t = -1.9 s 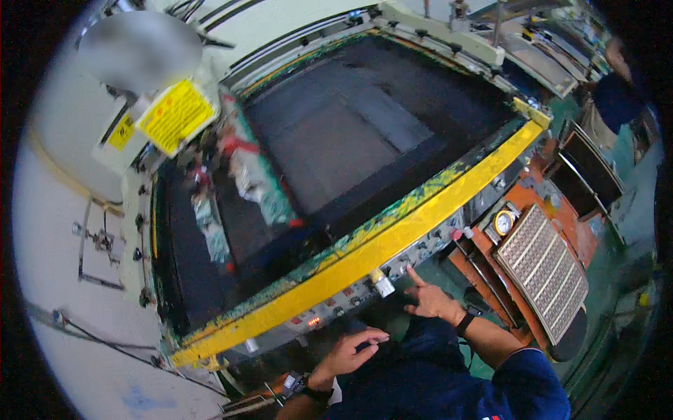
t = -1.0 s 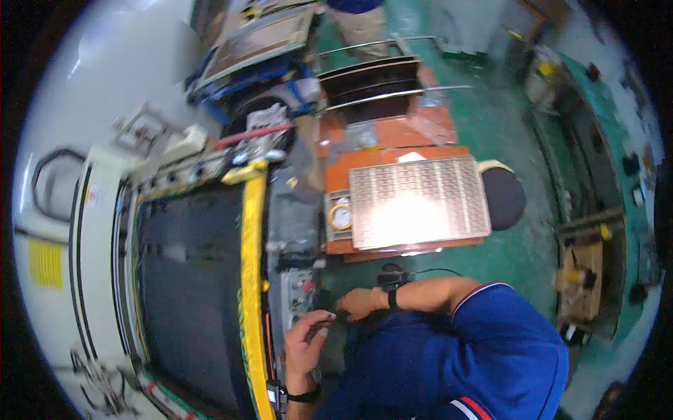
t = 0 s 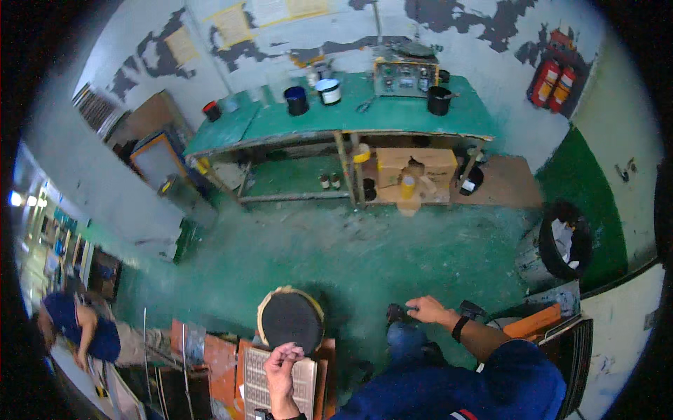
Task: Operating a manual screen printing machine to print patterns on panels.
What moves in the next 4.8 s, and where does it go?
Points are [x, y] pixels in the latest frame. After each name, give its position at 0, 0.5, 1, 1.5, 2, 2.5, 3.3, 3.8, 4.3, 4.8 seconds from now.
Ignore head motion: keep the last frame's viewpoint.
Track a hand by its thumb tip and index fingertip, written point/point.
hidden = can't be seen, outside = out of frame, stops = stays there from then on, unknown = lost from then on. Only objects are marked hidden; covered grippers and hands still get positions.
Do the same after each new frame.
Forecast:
black ink can with green and white label: [439, 101] [439, 101] [439, 101] [451, 109] [462, 102] [508, 193] outside outside hidden hidden
wooden-handled metal spatula: [451, 96] [451, 96] [451, 96] [464, 103] [474, 100] [525, 200] outside outside hidden hidden
left hand: [292, 352]/[292, 344] [379, 184]/[385, 178] [411, 121]/[413, 119] [433, 112]/[436, 120] [450, 100]/[461, 108] [511, 174]/[516, 189] [515, 403]/outside outside unknown
right hand: [409, 313]/[408, 304] [484, 137]/[485, 133] [456, 112]/[454, 103] [472, 121]/[471, 116] [476, 125]/[476, 115] [505, 226]/[515, 217] outside outside unknown

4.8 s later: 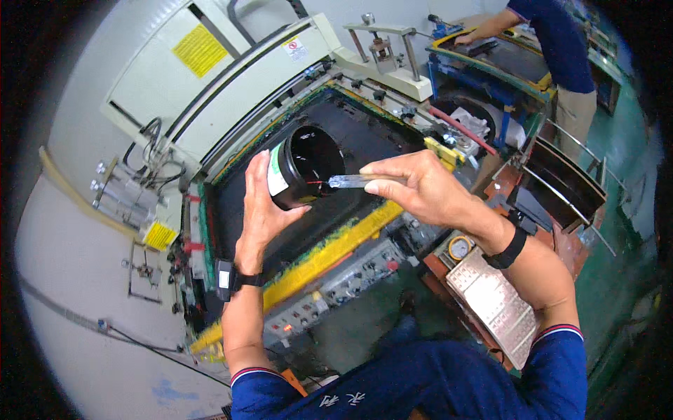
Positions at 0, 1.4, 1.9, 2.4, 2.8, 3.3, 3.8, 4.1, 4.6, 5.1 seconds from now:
black ink can with green and white label: [304, 167] [273, 94] [263, 82] [262, 83] [280, 96] [295, 97] [292, 84] [289, 79] [286, 73] [283, 71]
wooden-handled metal spatula: [349, 182] [308, 101] [291, 93] [290, 93] [314, 108] [339, 117] [337, 107] [334, 102] [331, 95] [326, 92]
left hand: [304, 206]/[267, 149] [248, 113]/[270, 79] [239, 95]/[263, 68] [238, 95]/[263, 71] [253, 109]/[281, 86] [259, 102]/[299, 80] [256, 89]/[297, 66] [255, 83]/[295, 61] [248, 78]/[293, 53] [244, 74]/[290, 52]
right hand: [372, 189]/[369, 177] [322, 106]/[319, 110] [302, 97]/[299, 97] [300, 97]/[299, 98] [328, 113]/[325, 113] [354, 125]/[347, 123] [353, 118]/[345, 113] [350, 112]/[341, 107] [346, 103]/[339, 102] [341, 100]/[334, 100]

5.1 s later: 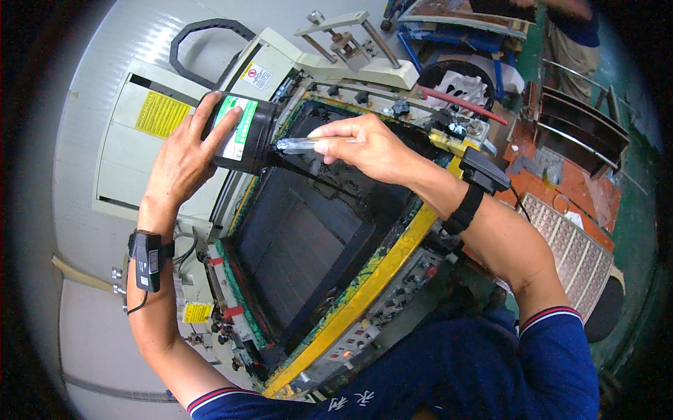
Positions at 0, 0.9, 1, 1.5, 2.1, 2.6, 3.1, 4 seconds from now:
black ink can with green and white label: [241, 132] [243, 124] [244, 123] [247, 121] [248, 117] [246, 120] [280, 162] [306, 184]
wooden-handled metal spatula: [298, 145] [296, 137] [297, 136] [299, 134] [300, 131] [297, 131] [286, 161] [301, 182]
left hand: [203, 151]/[238, 108] [205, 139]/[241, 99] [205, 139]/[241, 99] [210, 133]/[244, 98] [212, 126]/[245, 93] [212, 137]/[242, 99] [282, 191]/[252, 157] [310, 212]/[275, 175]
right hand: [320, 147]/[312, 144] [318, 138]/[309, 137] [317, 137]/[310, 137] [320, 136]/[312, 135] [320, 135]/[312, 132] [317, 132]/[311, 133] [292, 155]/[295, 148] [302, 171]/[307, 164]

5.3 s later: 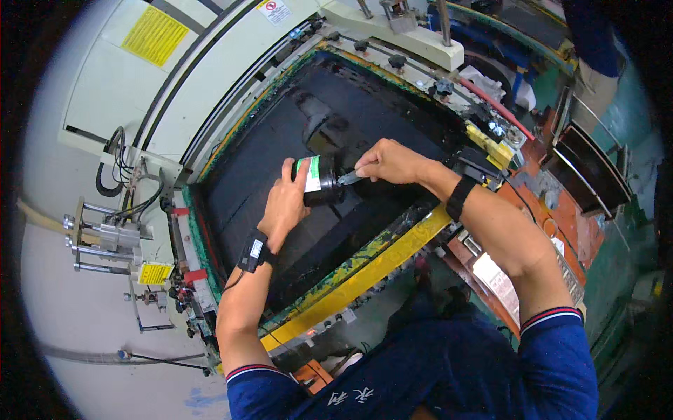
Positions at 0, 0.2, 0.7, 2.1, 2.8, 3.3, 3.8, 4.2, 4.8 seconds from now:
black ink can with green and white label: [318, 181] [321, 194] [321, 184] [380, 116] [634, 324] hidden hidden hidden hidden
wooden-handled metal spatula: [351, 177] [356, 191] hidden [408, 189] hidden hidden hidden hidden hidden
left hand: [304, 208]/[307, 162] [306, 223]/[311, 173] [343, 197]/[288, 168] [428, 152]/[395, 129] [603, 349]/[612, 332] unknown
right hand: [362, 174]/[360, 171] [367, 187]/[366, 186] [291, 161]/[285, 154] [381, 253]/[389, 240] [596, 398]/[599, 393] unknown

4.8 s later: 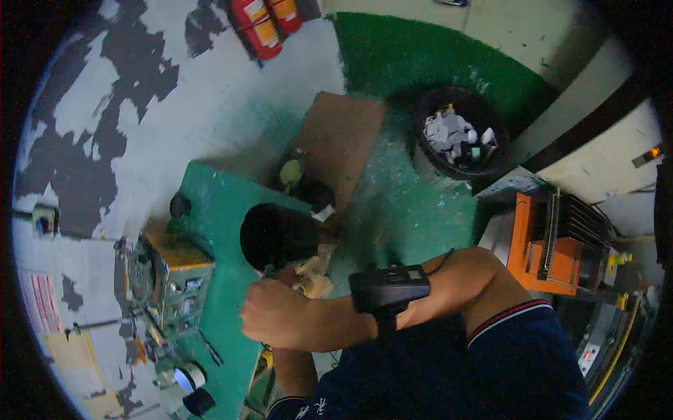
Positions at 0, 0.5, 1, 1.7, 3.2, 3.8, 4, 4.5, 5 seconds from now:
black ink can with green and white label: [279, 237] [314, 178] [282, 220] [259, 237] hidden hidden hidden hidden [225, 366]
wooden-handled metal spatula: [266, 275] [305, 211] [269, 268] [232, 296] hidden hidden hidden hidden [256, 403]
white paper scrap: hidden hidden hidden hidden [452, 130] [453, 119] [444, 96] [274, 161] [259, 287]
left hand: [284, 287]/[268, 291] [341, 234]/[330, 234] [327, 244]/[320, 242] [300, 266]/[294, 262] unknown
right hand: [293, 296]/[294, 287] [306, 260]/[307, 253] [284, 316]/[281, 307] [249, 329]/[239, 315] [447, 136]/[449, 132] [450, 124]/[452, 123] [446, 99]/[447, 100] [281, 174]/[278, 168] [261, 304]/[252, 299]

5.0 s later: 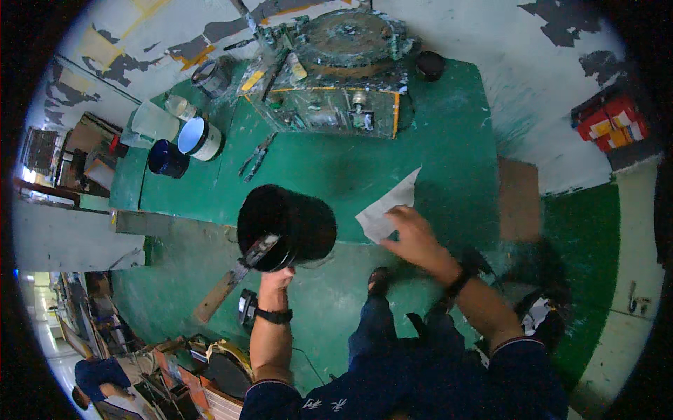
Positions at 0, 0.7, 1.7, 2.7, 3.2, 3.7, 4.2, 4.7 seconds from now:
black ink can with green and white label: [286, 228] [345, 210] [354, 203] [393, 191] [393, 191] [393, 191] hidden hidden
wooden-handled metal spatula: [237, 273] [307, 226] [323, 219] [317, 213] [335, 219] hidden hidden hidden
white paper scrap: [388, 208] [403, 209] [403, 209] [403, 209] [403, 209] hidden hidden hidden
left hand: [291, 271]/[276, 231] [343, 254]/[334, 229] [343, 245]/[336, 230] [306, 241]/[292, 218] [267, 299]/[246, 286] [294, 417]/[284, 414] outside outside
right hand: [386, 231]/[388, 218] [264, 267]/[254, 236] [283, 249]/[287, 237] [325, 220]/[325, 214] [366, 298]/[357, 282] [314, 366]/[301, 361] outside outside

